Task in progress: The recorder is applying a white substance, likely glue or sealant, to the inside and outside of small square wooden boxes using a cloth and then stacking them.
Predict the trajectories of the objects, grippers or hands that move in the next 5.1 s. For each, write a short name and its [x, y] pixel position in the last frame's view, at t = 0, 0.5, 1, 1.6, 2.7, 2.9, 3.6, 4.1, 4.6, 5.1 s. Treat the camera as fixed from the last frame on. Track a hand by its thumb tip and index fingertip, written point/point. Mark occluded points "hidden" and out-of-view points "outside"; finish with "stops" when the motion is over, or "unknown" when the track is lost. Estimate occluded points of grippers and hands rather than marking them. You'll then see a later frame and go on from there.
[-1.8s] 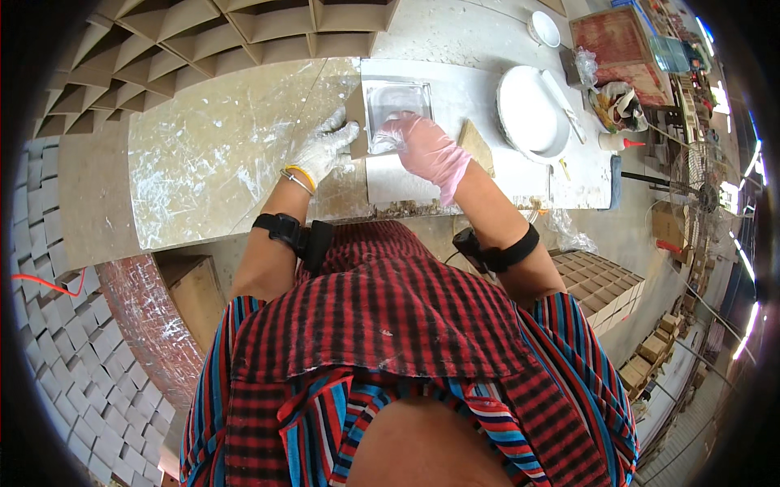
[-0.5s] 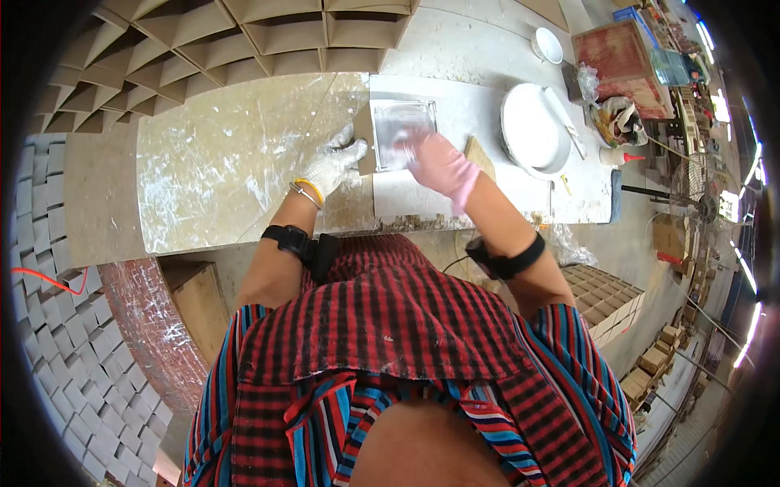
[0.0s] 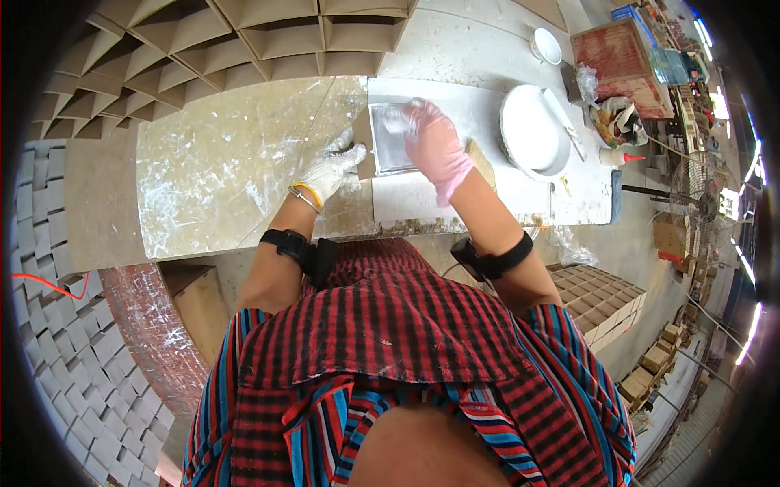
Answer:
small square wooden box: [390, 139] [398, 139] [394, 141] [389, 139] [395, 142] [391, 137] [380, 114] [395, 126] [389, 149] [391, 150]
white paste-soaked cloth: [397, 119] [411, 103] [471, 120] [417, 124] [483, 150] [486, 172] [473, 172] [464, 151] [427, 156] [429, 157]
left hand: [361, 147]/[356, 130] [362, 148]/[356, 129] [360, 147]/[357, 135] [355, 146]/[349, 134] [354, 153]/[357, 143] [350, 145]/[355, 132] [327, 132]/[324, 100] [358, 139]/[359, 120] [363, 167]/[362, 155] [366, 170]/[363, 165]
right hand: [407, 132]/[396, 108] [419, 110]/[409, 101] [467, 130]/[458, 114] [437, 137]/[419, 122] [495, 141]/[488, 132] [496, 163]/[490, 154] [484, 166]/[477, 157] [476, 152]/[470, 137] [435, 157]/[432, 148] [432, 152]/[429, 150]

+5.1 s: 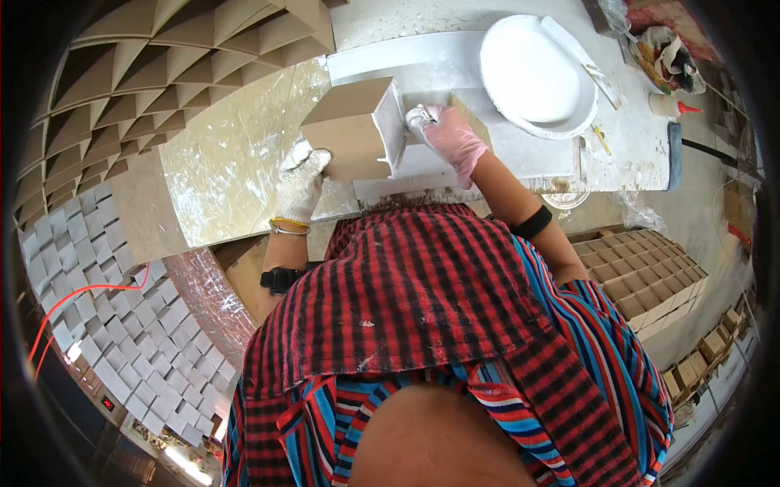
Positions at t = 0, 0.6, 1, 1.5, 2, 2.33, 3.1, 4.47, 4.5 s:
small square wooden box: [353, 129] [346, 128] [340, 125] [334, 124] [341, 126] [334, 129] [329, 128] [341, 122] [340, 121]
white paste-soaked cloth: [419, 119] [428, 118] [419, 120] [436, 132] [422, 129] [422, 149] stops
tan piece of sandpaper: [470, 119] [470, 119] [470, 119] [470, 119] [470, 119] [442, 118] [284, 133] [299, 177] [304, 174]
left hand: [329, 156]/[325, 151] [313, 155]/[308, 150] [302, 155]/[297, 151] [295, 153]/[303, 137] [303, 156]/[309, 143] [295, 151]/[297, 132] [306, 142]/[302, 122] [310, 134]/[304, 109] [310, 133]/[304, 108]
right hand: [411, 117]/[416, 113] [421, 106]/[414, 110] [413, 123]/[405, 120] [427, 125]/[421, 119] [423, 134]/[422, 112] [461, 135]/[457, 107] [335, 130]/[333, 94] [367, 156]/[341, 146] [373, 153]/[347, 144]

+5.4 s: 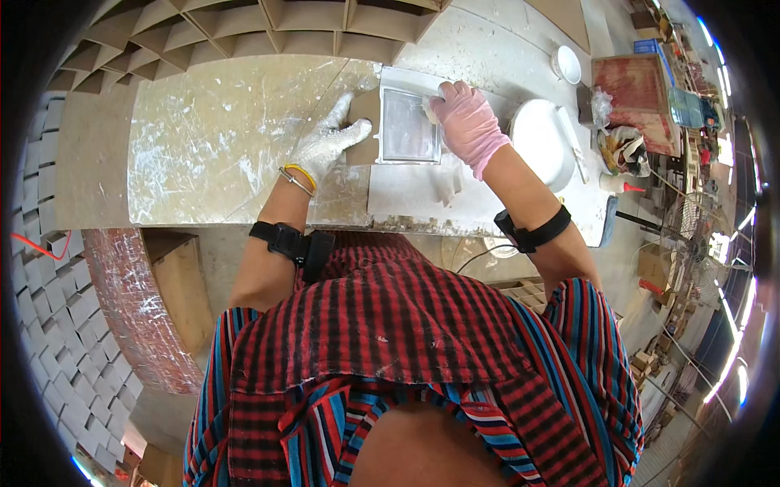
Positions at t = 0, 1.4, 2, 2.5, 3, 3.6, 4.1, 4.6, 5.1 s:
tan piece of sandpaper: [430, 110] [448, 107] [458, 98] [462, 102] [475, 101] [455, 122] [454, 159] [444, 165] [484, 160]
right hand: [443, 112]/[437, 100] [454, 116]/[454, 101] [459, 101]/[466, 88] [454, 106]/[459, 103] [463, 105]/[473, 95] [458, 130]/[454, 116] [456, 169]/[451, 145] [451, 168]/[444, 156] [485, 165]/[496, 149]

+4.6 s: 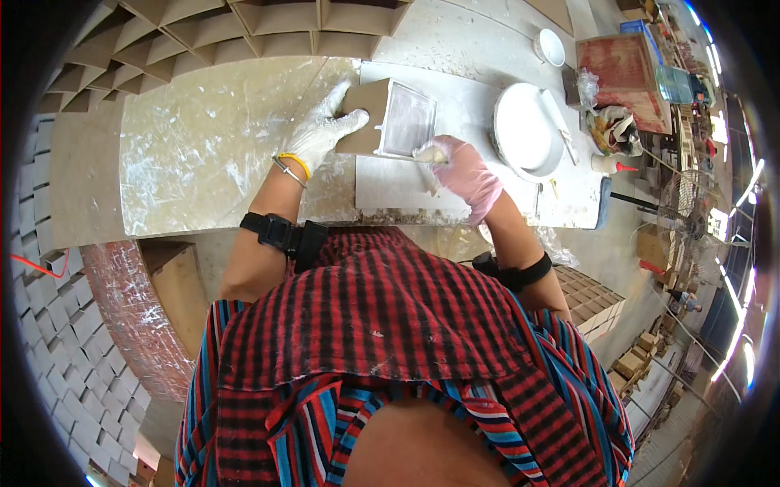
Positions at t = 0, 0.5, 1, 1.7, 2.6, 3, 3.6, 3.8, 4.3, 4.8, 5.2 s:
small square wooden box: [388, 119] [388, 120] [386, 104] [413, 116] [414, 116] [406, 118] [410, 119] [404, 120] [407, 114] [402, 117] [401, 122]
white paste-soaked cloth: [429, 179] [429, 179] [435, 156] [438, 76] [484, 125] [420, 147] [469, 142] [440, 118] [383, 147] [389, 120] [400, 114]
tan piece of sandpaper: [429, 155] [471, 147] [480, 159] stops
left hand: [365, 115]/[349, 89] [349, 121]/[349, 115] [382, 116]/[382, 94] [406, 161]/[402, 122] [405, 170]/[413, 119] [396, 163]/[391, 104] [393, 162]/[388, 98] [389, 167]/[361, 94] [379, 148]/[361, 100] [388, 157]/[364, 102] [385, 160]/[355, 93]
right hand: [435, 156]/[428, 145] [471, 152]/[481, 135] [428, 158]/[441, 147] [431, 88]/[435, 65] [467, 120]/[468, 113] [422, 144]/[426, 130] [472, 135]/[482, 126] [451, 115]/[457, 96] [394, 147]/[387, 123] [398, 124]/[400, 111] [418, 122]/[413, 111]

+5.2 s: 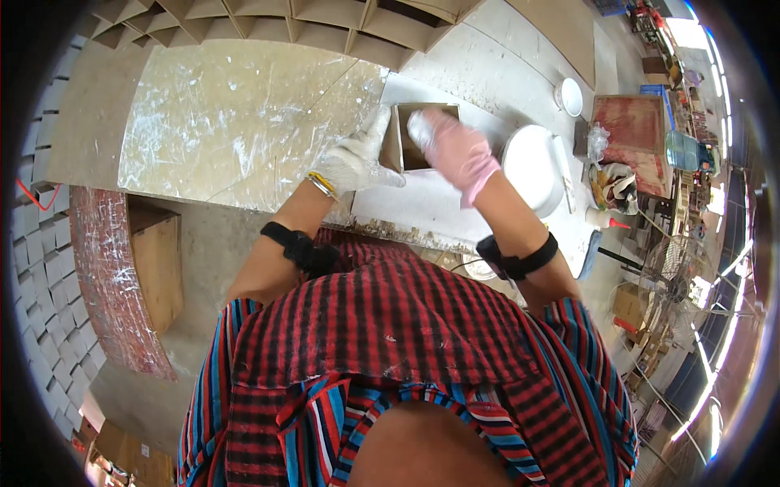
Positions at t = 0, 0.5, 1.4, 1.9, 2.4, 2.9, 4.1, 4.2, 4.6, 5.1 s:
small square wooden box: [417, 138] [421, 138] [435, 132] [406, 140] [461, 105] [479, 68] [531, 91] [541, 86] [512, 88] [475, 103]
white paste-soaked cloth: [420, 129] [420, 95] [524, 172] [549, 194] [493, 148] [524, 119] [666, 138] [629, 174] [660, 137] [582, 79]
left hand: [393, 172]/[380, 99] [405, 141]/[380, 96] [449, 149]/[450, 136] [416, 146]/[417, 134] [437, 92]/[469, 93] [441, 45]/[480, 49] [484, 24]/[531, 24] [494, 21]/[554, 30] [456, 33]/[514, 35] [418, 34]/[463, 48]
right hand: [434, 142]/[431, 130] [437, 97]/[441, 89] [527, 180]/[534, 167] [552, 189]/[549, 184] [503, 154]/[516, 130] [536, 129]/[537, 116] [670, 140]/[665, 132] [655, 155]/[654, 139] [666, 144]/[659, 117] [586, 92]/[583, 54]

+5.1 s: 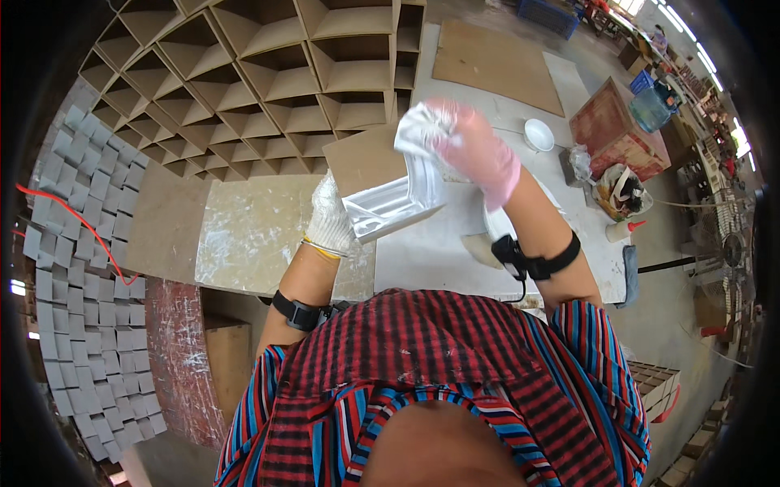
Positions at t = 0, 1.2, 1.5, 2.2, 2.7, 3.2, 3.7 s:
small square wooden box: [384, 180] [384, 207] [382, 210] [376, 200] [348, 183] [364, 195] [354, 201]
white paste-soaked cloth: [419, 129] [361, 131] [362, 136] [397, 116] [353, 202] [370, 123] [377, 208]
left hand: [332, 158]/[364, 152] [357, 176]/[373, 173] [356, 184]/[373, 186] [343, 169]/[364, 174] [306, 141]/[342, 141] [305, 148]/[348, 145] [298, 157]/[334, 152]
right hand: [421, 136]/[416, 112] [357, 163]/[355, 132] [368, 151]/[369, 121] [398, 133]/[397, 115] [359, 211]/[343, 199] [362, 138]/[367, 123] [389, 188]/[389, 180]

